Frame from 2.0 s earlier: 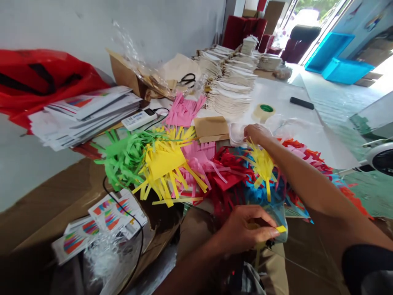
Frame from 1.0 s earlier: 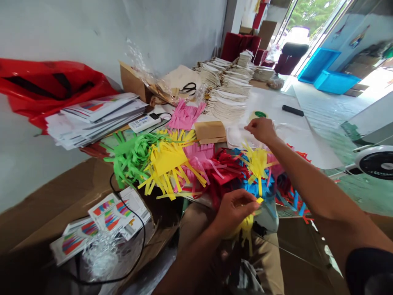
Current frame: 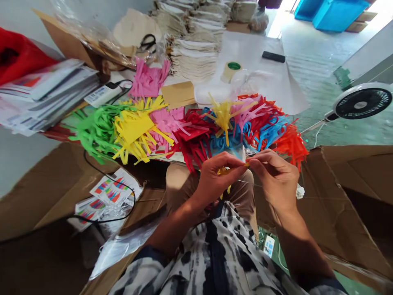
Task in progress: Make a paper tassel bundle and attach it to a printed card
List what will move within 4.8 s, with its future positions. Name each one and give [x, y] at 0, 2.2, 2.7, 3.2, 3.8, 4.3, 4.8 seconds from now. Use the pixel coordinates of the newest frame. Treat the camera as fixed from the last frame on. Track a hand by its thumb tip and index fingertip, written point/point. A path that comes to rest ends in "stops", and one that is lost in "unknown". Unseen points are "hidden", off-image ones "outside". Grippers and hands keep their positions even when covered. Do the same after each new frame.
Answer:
yellow paper tassel: [230, 172] hidden [227, 111] [227, 111] hidden hidden hidden
green fringed tissue paper: hidden hidden hidden [90, 124] [81, 127] [84, 126] [81, 122]
left hand: [251, 168]/[246, 170] [162, 137]/[167, 137] [84, 128]/[81, 127] [76, 128]/[79, 127] [67, 133]/[70, 130] [77, 133]/[77, 132] [74, 133]/[77, 131]

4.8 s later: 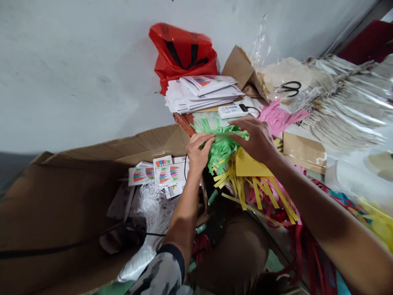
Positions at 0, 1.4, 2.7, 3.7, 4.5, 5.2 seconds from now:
green fringed tissue paper: [226, 134] hidden hidden outside outside outside
left hand: [214, 138]/[216, 137] [316, 191]/[327, 190] unknown

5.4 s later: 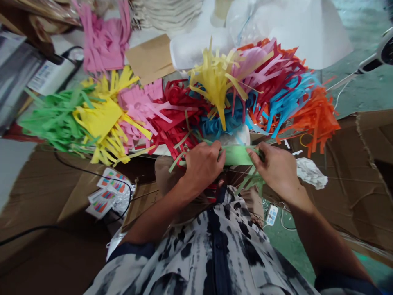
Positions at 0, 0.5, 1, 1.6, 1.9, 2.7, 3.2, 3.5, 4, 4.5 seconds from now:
green fringed tissue paper: [237, 156] [247, 155] [241, 157] [243, 155] [239, 161] [236, 157] [239, 158] [234, 159] [239, 158] [239, 156]
left hand: [222, 150]/[217, 152] [241, 174]/[246, 165] [228, 174]/[233, 169] [235, 170]/[241, 161] [229, 172]/[236, 170] [221, 156]/[217, 157] [225, 164]/[229, 165] [201, 155]/[201, 161] [232, 163]/[231, 163] [224, 155]/[220, 155]
right hand: [248, 150]/[256, 156] [265, 149]/[270, 143] [260, 171]/[252, 166] [251, 167]/[248, 161] [244, 173]/[240, 166] [253, 157]/[254, 156] [258, 168]/[249, 168] [266, 168]/[261, 168] [249, 164]/[246, 162] [256, 157]/[256, 159]

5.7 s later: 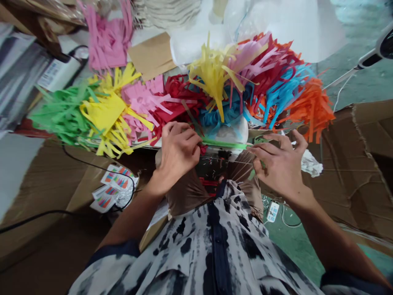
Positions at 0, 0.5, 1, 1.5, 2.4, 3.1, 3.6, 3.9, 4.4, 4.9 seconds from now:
green fringed tissue paper: [228, 145] [235, 144] [234, 145] [232, 152] [225, 180] [227, 172] [242, 168] [225, 183] [180, 157] [172, 149]
left hand: [200, 143]/[206, 146] [230, 145]/[226, 145] [226, 139]/[224, 138] [224, 160]/[229, 153] [246, 182]/[236, 166] [244, 175]/[239, 168] [256, 174]/[250, 172] [246, 171]/[242, 170] [182, 137]/[195, 141] [172, 134]/[183, 136]
right hand: [257, 155]/[248, 153] [243, 146]/[244, 148] [247, 144]/[248, 143] [239, 154]/[235, 154] [246, 167]/[242, 168] [244, 164]/[239, 165] [271, 167]/[265, 158] [302, 158]/[298, 162] [197, 40]/[203, 47] [188, 60]/[190, 58]

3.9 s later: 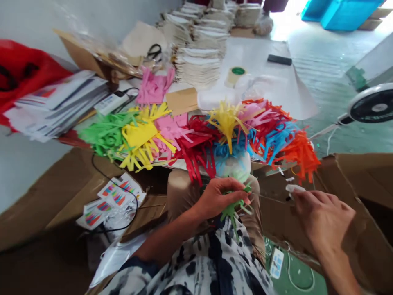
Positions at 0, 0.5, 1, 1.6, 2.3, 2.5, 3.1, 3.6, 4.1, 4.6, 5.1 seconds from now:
green fringed tissue paper: [233, 205] [211, 180] [203, 175] [198, 161] [219, 181] [219, 183] [215, 183] [219, 184] [219, 186] [218, 181] [222, 186]
left hand: [251, 195]/[247, 196] [207, 162]/[212, 167] [197, 159]/[202, 161] [201, 151]/[201, 153] [225, 180]/[227, 180] [225, 183]/[226, 181] [227, 186]/[231, 175] [229, 185]/[228, 181] [233, 187]/[229, 184] [234, 182]/[233, 175] [238, 188]/[236, 187]
right hand: [298, 192]/[296, 196] [222, 105]/[225, 108] [208, 107]/[210, 105] [207, 150]/[202, 150] [230, 179]/[227, 181] [229, 181]/[227, 182] [237, 182]/[239, 186] [234, 185]/[236, 186] [235, 185]/[237, 182] [238, 178]/[238, 180] [237, 178]/[239, 183]

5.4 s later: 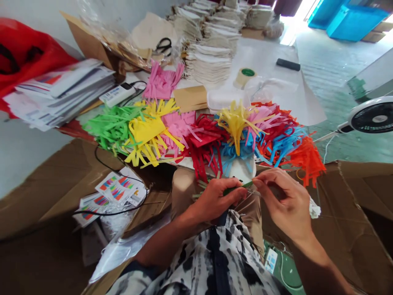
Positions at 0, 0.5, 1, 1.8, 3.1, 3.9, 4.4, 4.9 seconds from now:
green fringed tissue paper: [236, 188] [237, 170] [242, 115] stops
green fringed tissue paper: hidden hidden hidden hidden [95, 121] [98, 109] [118, 128] [166, 176]
left hand: [248, 190]/[240, 202] [232, 182]/[231, 187] [142, 145]/[149, 149] [95, 133]/[94, 132] [94, 129]/[92, 124] [107, 122]/[91, 112] [109, 123]/[92, 112] [122, 187]/[142, 181]
right hand: [257, 181]/[258, 187] [249, 143]/[244, 146] [223, 135]/[222, 134] [175, 88]/[183, 86] [101, 119]/[110, 122] [87, 90]/[94, 94] unknown

